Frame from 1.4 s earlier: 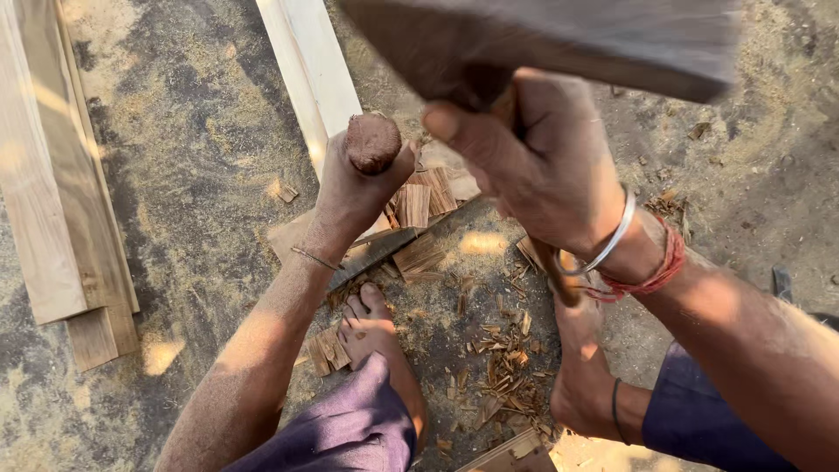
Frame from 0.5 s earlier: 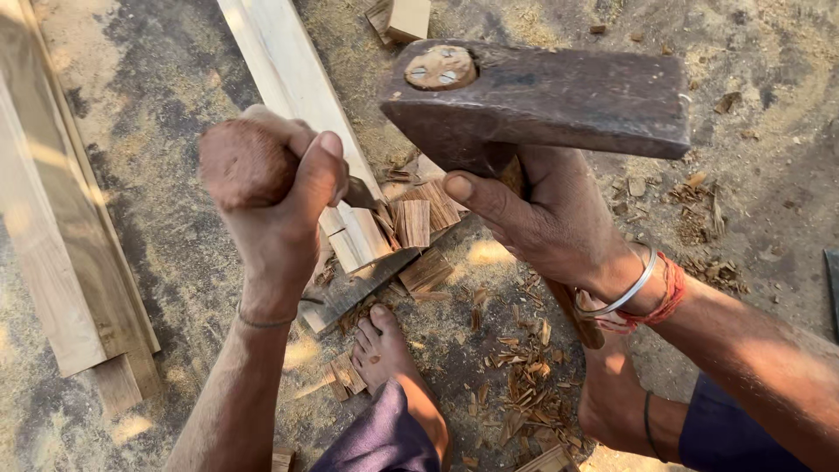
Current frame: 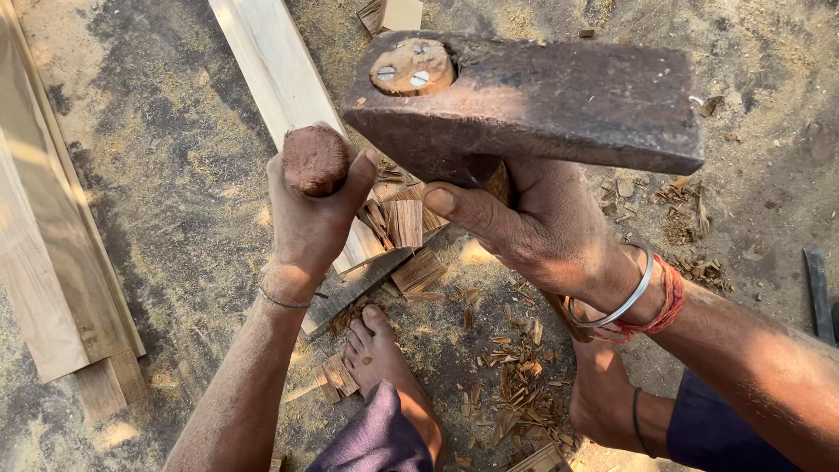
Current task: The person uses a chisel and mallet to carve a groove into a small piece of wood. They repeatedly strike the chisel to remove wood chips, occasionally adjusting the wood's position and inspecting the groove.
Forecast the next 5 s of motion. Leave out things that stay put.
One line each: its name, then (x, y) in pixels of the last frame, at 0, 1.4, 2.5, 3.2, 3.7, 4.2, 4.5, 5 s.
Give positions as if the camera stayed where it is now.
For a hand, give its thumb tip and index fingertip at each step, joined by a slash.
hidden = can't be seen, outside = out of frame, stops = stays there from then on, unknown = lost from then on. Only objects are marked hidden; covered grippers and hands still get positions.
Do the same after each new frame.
wooden-handled chisel: (317, 164) (332, 177) (292, 166) (385, 158) (379, 167) (360, 198) (413, 333) (197, 173)
iron-headed adze hammer with wooden handle: (485, 138) (474, 131) (479, 115) (521, 109) (541, 68) (434, 160) (538, 191) (559, 194)
left hand: (374, 154)/(362, 169) (385, 169)/(380, 158) (354, 146)/(341, 173) (421, 162)/(411, 162) (414, 172)/(404, 172) (397, 196)/(388, 200) (442, 337)/(443, 318) (247, 163)/(178, 132)
right hand: (435, 200)/(421, 143) (428, 219)/(416, 183) (445, 175)/(450, 143) (466, 181)/(452, 140) (435, 149)/(460, 149) (407, 208)/(397, 157) (448, 230)/(454, 202) (474, 199)/(496, 216)

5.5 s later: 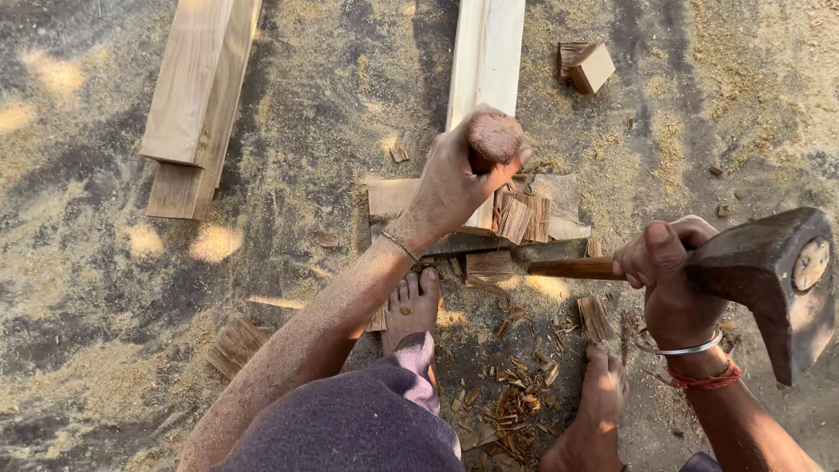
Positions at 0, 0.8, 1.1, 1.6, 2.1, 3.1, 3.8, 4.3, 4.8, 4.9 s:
wooden-handled chisel: (493, 144) (513, 135) (504, 134) (496, 141) (488, 147) (508, 148) (515, 150) (490, 155) (486, 164) (481, 162)
iron-headed adze hammer with wooden handle: (728, 269) (731, 222) (590, 121) (548, 150) (625, 119) (747, 215) (777, 233) (702, 99) (588, 156) (640, 156)
left hand: (529, 155)/(512, 134) (538, 160)/(535, 134) (531, 156)/(528, 136) (525, 168)/(519, 125) (512, 168)/(503, 163) (537, 170)/(526, 147) (534, 176)/(528, 149) (516, 172)/(505, 158) (508, 185)/(501, 158) (508, 180)/(500, 152)
right hand: (659, 229)/(661, 255) (784, 134)/(756, 172) (600, 166)/(608, 209) (590, 174)/(597, 203) (608, 181)/(594, 213) (750, 205)/(700, 248) (828, 132)/(769, 182) (671, 171)/(661, 206) (574, 209)/(590, 236) (582, 200)/(595, 224)

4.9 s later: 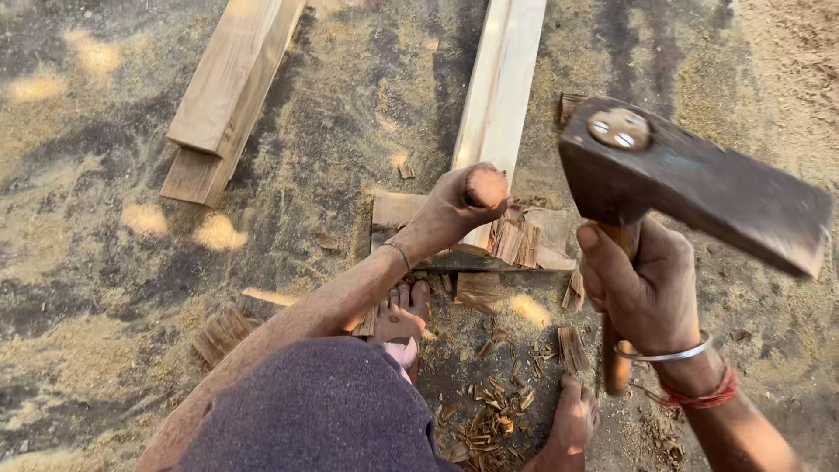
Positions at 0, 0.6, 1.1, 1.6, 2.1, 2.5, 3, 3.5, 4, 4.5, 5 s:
wooden-handled chisel: (484, 189) (397, 165) (452, 159) (454, 157) (479, 155) (482, 151) (490, 163) (512, 164) (520, 165) (479, 129) (473, 152)
iron-headed adze hammer with wooden handle: (627, 197) (663, 316) (684, 308) (678, 307) (682, 304) (683, 303) (672, 201) (671, 133) (608, 168) (669, 322) (656, 313)
left hand: (506, 208)/(501, 182) (435, 166)/(424, 174) (501, 170)/(482, 171) (502, 170)/(484, 170) (520, 173)/(501, 171) (519, 169)/(504, 161) (526, 182)/(514, 177) (535, 186)/(532, 171) (540, 191)/(538, 170) (516, 139)/(504, 136) (511, 167)/(493, 149)
right hand: (573, 229)/(583, 253) (589, 277)/(587, 301) (615, 270)/(612, 299) (610, 270)/(608, 298) (614, 268)/(613, 298) (614, 271)/(612, 302) (616, 243)/(616, 267) (626, 174)/(624, 212) (573, 198)/(592, 246) (593, 283)/(601, 309) (588, 284)/(597, 309)

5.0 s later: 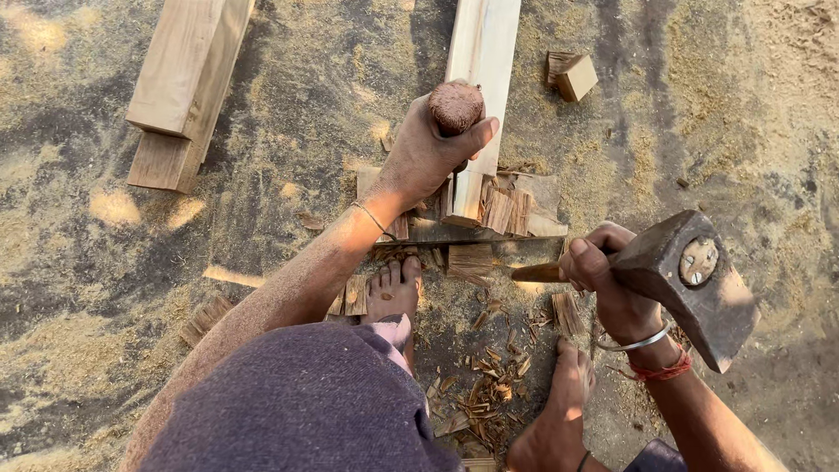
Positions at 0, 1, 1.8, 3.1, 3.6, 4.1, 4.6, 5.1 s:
wooden-handled chisel: (456, 113) hidden (486, 157) (453, 113) (453, 117) (453, 122) (488, 129) (461, 121)
iron-headed adze hammer with wooden handle: (649, 269) (554, 170) (581, 159) (634, 187) (631, 187) (632, 174) (622, 86) (709, 124)
left hand: (497, 127)/(478, 109) (512, 170)/(508, 146) (512, 178)/(507, 147) (491, 127)/(477, 126) (493, 133)/(480, 135) (493, 137)/(479, 136) (515, 152)/(507, 134) (497, 128)/(491, 126)
right hand: (580, 244)/(590, 269) (545, 190)/(551, 184) (539, 195)/(540, 193) (625, 206)/(605, 249) (623, 212)/(600, 249) (620, 210)/(602, 235) (554, 144)/(568, 170) (677, 155)/(660, 185)

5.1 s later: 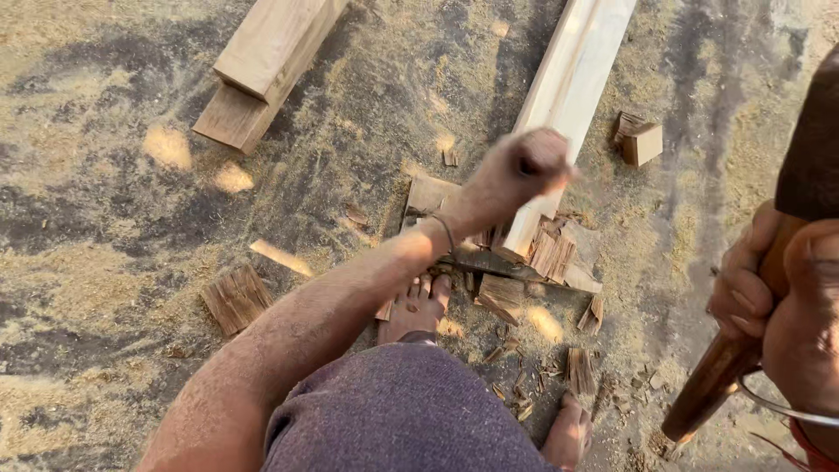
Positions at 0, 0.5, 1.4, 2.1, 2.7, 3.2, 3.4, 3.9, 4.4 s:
wooden-handled chisel: (537, 157) (557, 154) (579, 184) (503, 163) (497, 174) (493, 183) (468, 140) (574, 68) (447, 196)
iron-headed adze hammer with wooden handle: (793, 229) (783, 229) (767, 153) (687, 253) (660, 233) (655, 239) (674, 315) (661, 370) (675, 374)
left hand: (574, 174)/(564, 170) (588, 180)/(576, 172) (593, 207)/(591, 183) (534, 178)/(523, 171) (559, 218)/(563, 192) (521, 205)/(516, 186) (512, 153)/(498, 144) (728, 12)/(654, 37) (433, 203)/(444, 196)
right hand: (755, 250)/(721, 272) (783, 268)/(738, 273) (720, 222)/(696, 257) (674, 272)/(650, 311) (589, 255)/(593, 238) (605, 271)/(608, 303) (632, 322)/(650, 351) (614, 359)/(623, 378) (553, 249)/(554, 239)

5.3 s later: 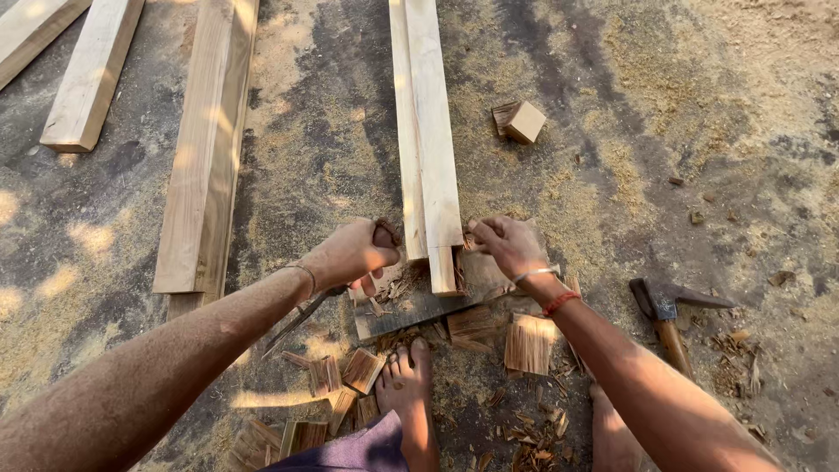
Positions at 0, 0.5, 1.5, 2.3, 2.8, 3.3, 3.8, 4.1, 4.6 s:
wooden-handled chisel: (334, 286) (372, 228) (345, 201) (350, 201) (353, 192) (414, 198) (404, 169) (425, 185) (406, 211)
iron-headed adze hammer with wooden handle: (666, 321) (666, 321) (666, 321) (666, 321) (666, 321) (674, 345) (645, 288) (638, 242) (606, 288)
long pale wooden beam: (425, 138) (416, 77) (336, 117) (329, 140) (345, 153) (371, 246) stops
left hand: (392, 264)/(387, 262) (380, 249)/(362, 258) (356, 219)/(343, 233) (359, 219)/(342, 231) (371, 203)/(357, 215) (443, 164)/(424, 142) (446, 140)/(414, 111) (453, 142)/(423, 114) (436, 198)/(414, 172)
right hand: (472, 225)/(473, 228) (442, 190)/(440, 206) (400, 236)/(406, 206) (400, 202)/(410, 218) (471, 205)/(474, 215) (657, 348)/(684, 349) (642, 267)/(646, 282) (626, 214)/(636, 231) (605, 243)/(618, 249)

